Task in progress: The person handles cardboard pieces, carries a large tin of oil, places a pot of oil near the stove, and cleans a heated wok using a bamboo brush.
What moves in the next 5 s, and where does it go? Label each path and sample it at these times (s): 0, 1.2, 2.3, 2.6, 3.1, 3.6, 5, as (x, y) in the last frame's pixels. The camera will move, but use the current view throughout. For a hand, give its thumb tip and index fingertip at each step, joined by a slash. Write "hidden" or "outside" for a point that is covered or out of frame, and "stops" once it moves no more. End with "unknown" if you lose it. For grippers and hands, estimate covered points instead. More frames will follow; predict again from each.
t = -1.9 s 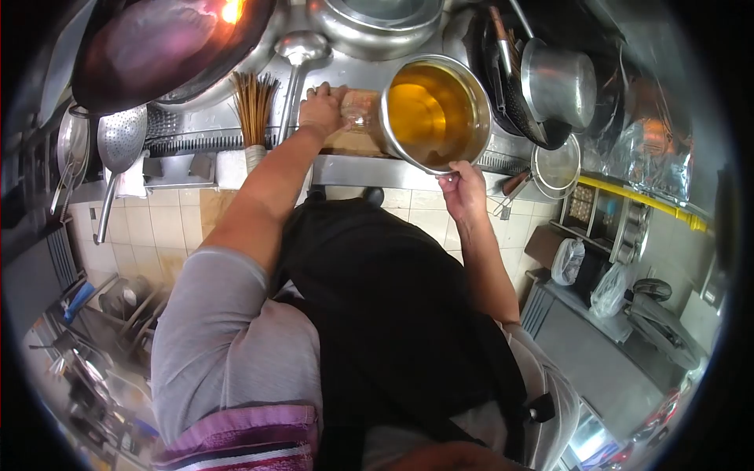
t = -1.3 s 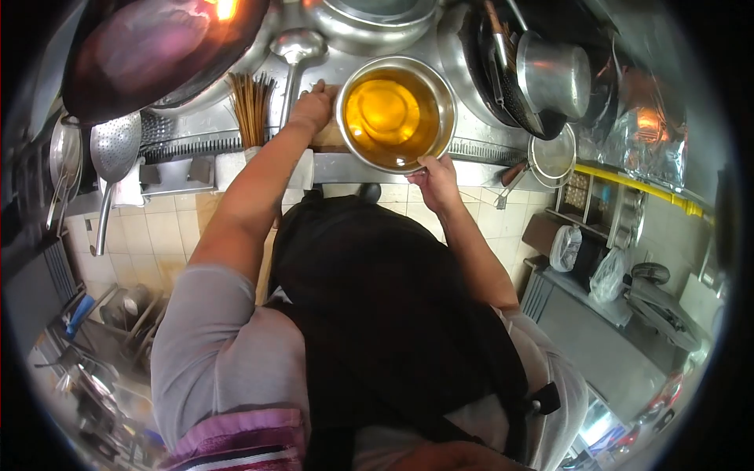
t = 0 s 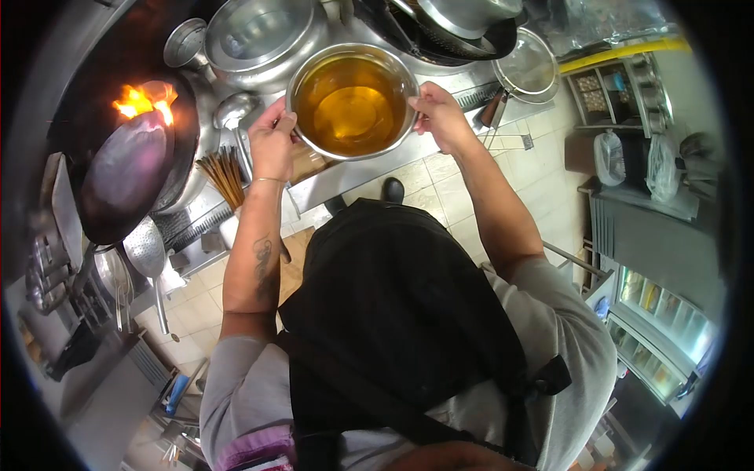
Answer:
steel pot of oil: (351, 101) (478, 120) stops
stained cardboard with red print: (310, 160) (310, 160) (305, 84) (313, 116) (306, 97) (320, 106) (322, 119)
left hand: (295, 110)/(294, 94) (376, 134)/(366, 93) (223, 117)/(226, 105) (236, 121)/(248, 110) (249, 164)/(246, 147) (280, 137)/(269, 131) (304, 129)/(306, 105)
right hand: (410, 96)/(419, 101) (531, 115)/(533, 125) (370, 78)/(370, 67) (376, 110)/(348, 102) (359, 103)/(364, 80) (349, 78)/(357, 66) (319, 88)/(316, 66)

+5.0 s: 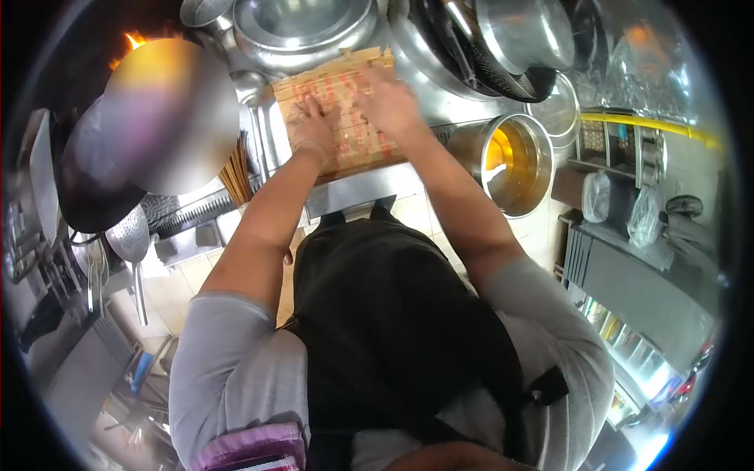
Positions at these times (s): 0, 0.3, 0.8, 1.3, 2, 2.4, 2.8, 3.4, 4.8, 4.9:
steel pot of oil: (509, 164) (509, 164) (505, 161) (473, 147) (367, 114) (362, 129) (357, 131) (347, 129) (375, 128) (375, 128)
stained cardboard with red print: (341, 115) (345, 111) (346, 112) (343, 116) (303, 130) (300, 123) stops
mesh strainer with dark handle: (555, 110) (555, 110) (555, 110) (555, 110) (555, 110) (555, 110) (555, 110) (557, 110) (373, 118) (377, 114)
left hand: (330, 129)/(336, 103) (338, 132)/(358, 110) (340, 139)/(356, 118) (330, 140)/(336, 115) (301, 125)/(303, 119) (303, 147)/(306, 138) (307, 155)/(303, 142) (301, 142)/(293, 130) (203, 300)/(202, 279) (196, 301)/(195, 280)
right hand: (369, 96)/(369, 69) (563, 186)/(575, 181) (521, 202)/(510, 194) (495, 190)/(484, 181) (399, 155)/(391, 144) (399, 166)/(392, 148) (413, 164)/(409, 151) (513, 144)/(537, 148) (375, 273)/(382, 255) (376, 268)/(386, 253)

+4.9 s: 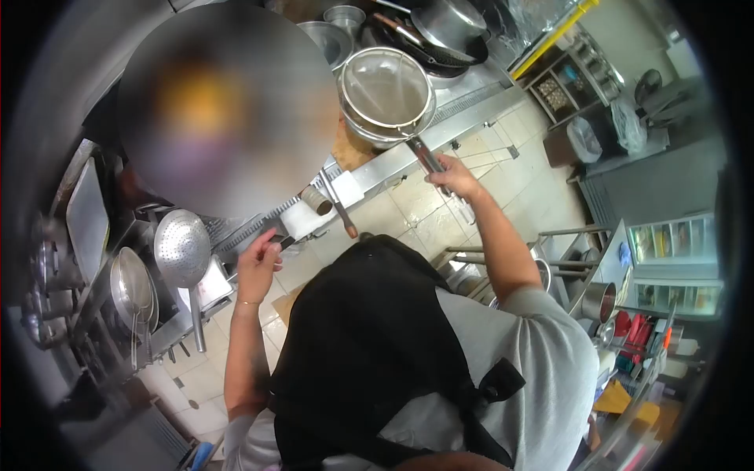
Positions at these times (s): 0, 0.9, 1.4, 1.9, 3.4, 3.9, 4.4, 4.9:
bamboo wok brush: (312, 197) (312, 197) (285, 178) (284, 184) (148, 152) (190, 107) (172, 124) (175, 170)
left hand: (277, 244)/(275, 228) (318, 159)/(304, 160) (134, 215)/(124, 202) (138, 219)/(131, 203) (158, 298)/(145, 283) (162, 294)/(148, 279) (157, 288)/(144, 273) (153, 298)/(139, 284)
right hand: (427, 175)/(429, 166) (325, 156)/(303, 160) (300, 198)/(308, 172) (289, 204)/(298, 182) (170, 141)/(169, 126) (197, 115)/(204, 102) (184, 125)/(192, 118) (194, 149)/(190, 143)

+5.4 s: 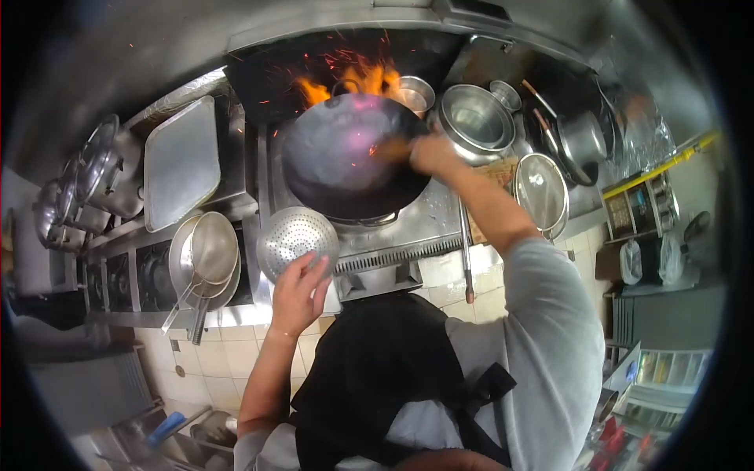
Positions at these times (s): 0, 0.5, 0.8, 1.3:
bamboo wok brush: (396, 151) (426, 109) (384, 107) (350, 182)
left hand: (328, 278)/(328, 258) (380, 259)/(384, 241) (375, 271)/(378, 253) (368, 262)/(367, 245)
right hand: (408, 159)/(406, 153) (444, 132)/(446, 119) (381, 115)/(390, 110) (387, 166)/(389, 161)

